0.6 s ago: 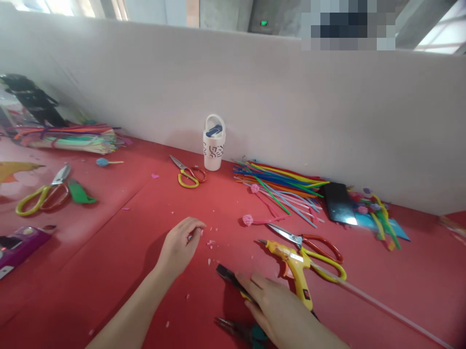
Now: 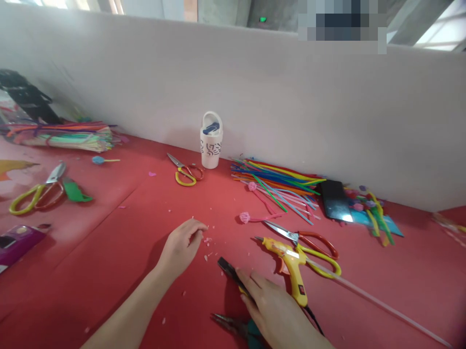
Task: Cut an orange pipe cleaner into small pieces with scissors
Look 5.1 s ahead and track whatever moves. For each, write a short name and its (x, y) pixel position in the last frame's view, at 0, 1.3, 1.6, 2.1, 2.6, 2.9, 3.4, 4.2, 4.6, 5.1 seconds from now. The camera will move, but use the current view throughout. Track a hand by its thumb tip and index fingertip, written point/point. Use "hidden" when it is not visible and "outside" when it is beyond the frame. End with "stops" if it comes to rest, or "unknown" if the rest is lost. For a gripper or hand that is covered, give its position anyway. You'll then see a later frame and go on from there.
yellow and black utility knife: (242, 286) (238, 267) (238, 269) (243, 298) (308, 300) (327, 312) (272, 295) (259, 290) (260, 295) (269, 295)
small pink and blue scraps: (208, 241) (208, 241) (208, 241) (208, 241) (195, 232) (201, 237) stops
left hand: (199, 230)/(207, 231) (199, 230)/(206, 232) (200, 232)/(207, 234) (201, 232)/(208, 235) (227, 250)/(236, 233) (242, 302)/(258, 269) (219, 263)/(226, 252) (210, 250)/(216, 251) stops
right hand: (243, 288)/(232, 271) (239, 268)/(233, 251) (239, 272)/(233, 255) (253, 310)/(236, 286) (292, 288)/(283, 268) (312, 302)/(299, 273) (279, 302)/(264, 284) (272, 305)/(258, 285) (267, 304)/(254, 286) (274, 302)/(263, 282)

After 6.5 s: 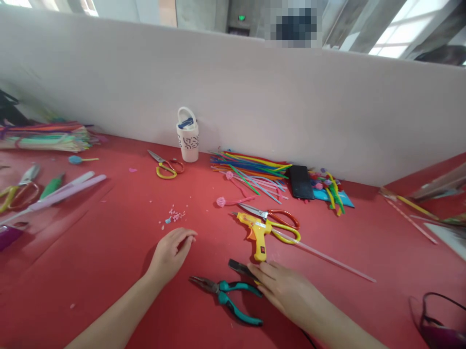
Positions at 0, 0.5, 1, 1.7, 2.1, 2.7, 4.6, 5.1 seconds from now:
yellow and black utility knife: (251, 276) (233, 262) (269, 267) (280, 276) (277, 274) (273, 285) (264, 273) (273, 265)
small pink and blue scraps: (174, 216) (174, 216) (173, 216) (162, 241) (155, 258) hidden hidden hidden
left hand: (191, 236)/(197, 237) (193, 235)/(198, 236) (176, 199)/(181, 192) (165, 264)/(186, 247) (183, 208)/(186, 191) (151, 293)/(177, 260) (140, 267)/(152, 242) (207, 233)/(199, 238)
right hand: (253, 277)/(242, 267) (240, 269)/(231, 256) (258, 252)/(254, 254) (270, 252)/(270, 277) (266, 255)/(266, 279) (262, 265)/(263, 289) (254, 257)/(257, 275) (268, 246)/(263, 259)

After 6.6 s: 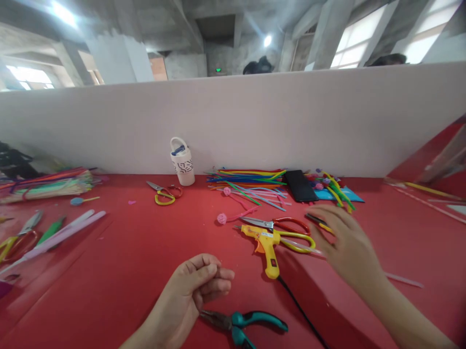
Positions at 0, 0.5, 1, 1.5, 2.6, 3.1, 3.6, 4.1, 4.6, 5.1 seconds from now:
pink pipe cleaner flower with stem: (231, 219) (231, 219) (231, 219) (231, 219) (231, 219) (231, 219) (224, 227) (200, 211) (212, 213) (212, 213)
pink pipe cleaner flower with stem: (232, 197) (232, 197) (232, 197) (232, 197) (233, 203) (225, 215) (217, 228) (198, 212) (204, 214) (204, 214)
left hand: (218, 266)/(214, 271) (229, 318)/(219, 267) (219, 244)/(216, 229) (200, 232)/(188, 244) (212, 207)/(210, 203) (205, 206)/(203, 201) (204, 205)/(203, 201) (205, 203)/(197, 189) (209, 205)/(208, 194) (208, 205)/(208, 196)
right hand: (311, 224)/(305, 213) (187, 270)/(168, 237) (207, 219)/(184, 201) (257, 228)/(254, 226) (236, 208)/(236, 204) (231, 218)/(233, 215) (230, 223)/(229, 221) (209, 214)/(211, 212) (264, 189)/(265, 184) (223, 193)/(222, 187)

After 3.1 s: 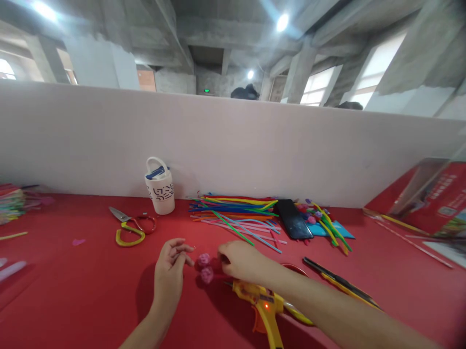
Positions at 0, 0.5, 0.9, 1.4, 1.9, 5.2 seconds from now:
pink pipe cleaner flower with stem: (214, 277) (209, 289) (176, 264) (189, 270) stops
pink pipe cleaner flower with stem: (210, 261) (199, 286) (175, 259) (183, 262) stops
left hand: (184, 253)/(182, 244) (183, 252)/(181, 244) (184, 252)/(174, 232) (190, 253)/(190, 237) (189, 252)/(189, 239) unknown
right hand: (218, 267)/(221, 259) (217, 276)/(216, 273) (189, 263)/(192, 258) (255, 222)/(255, 215) (208, 227)/(207, 218) (309, 225)/(311, 221)

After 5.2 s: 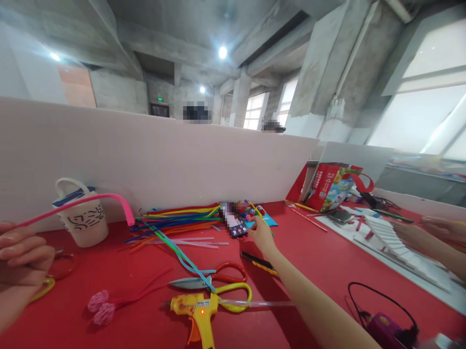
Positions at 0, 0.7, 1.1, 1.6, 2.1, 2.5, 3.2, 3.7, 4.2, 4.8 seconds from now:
bunch of orange pipe cleaners: (169, 234) (169, 234) (169, 234) (169, 234) (169, 234) hidden hidden hidden hidden (164, 205)
pile of multicolored pipe cleaners: (181, 221) (181, 221) (181, 221) (174, 224) (172, 225) (169, 230) (164, 235) (164, 234) (160, 234) (131, 243)
right hand: (245, 224)/(247, 220) (240, 225)/(242, 219) (196, 232)/(199, 228) (178, 235)/(181, 228) (174, 230)/(175, 221) (174, 240)/(174, 230) (158, 239)/(159, 231) (161, 236)/(163, 228) (160, 234)/(163, 225) (169, 197)/(173, 192)

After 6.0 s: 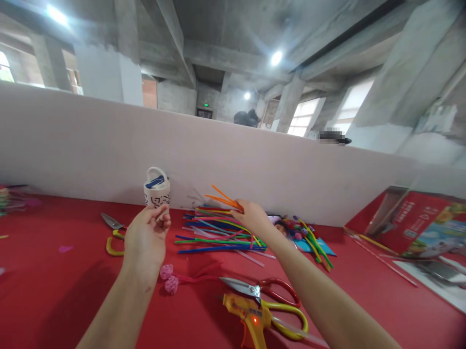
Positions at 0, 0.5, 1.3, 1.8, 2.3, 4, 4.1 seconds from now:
bunch of orange pipe cleaners: (242, 208) (191, 229) (161, 253) (165, 253) (167, 253) outside outside
pile of multicolored pipe cleaners: (223, 232) (223, 232) (224, 231) (223, 231) (223, 231) (266, 252) (266, 252)
left hand: (167, 210)/(165, 206) (171, 199)/(175, 203) (161, 195)/(167, 198) (167, 196)/(173, 200) (168, 198)/(174, 201) unknown
right hand: (228, 209)/(229, 206) (198, 215)/(196, 224) (210, 228)/(212, 222) (211, 227)/(213, 220) (209, 218)/(211, 212) outside outside

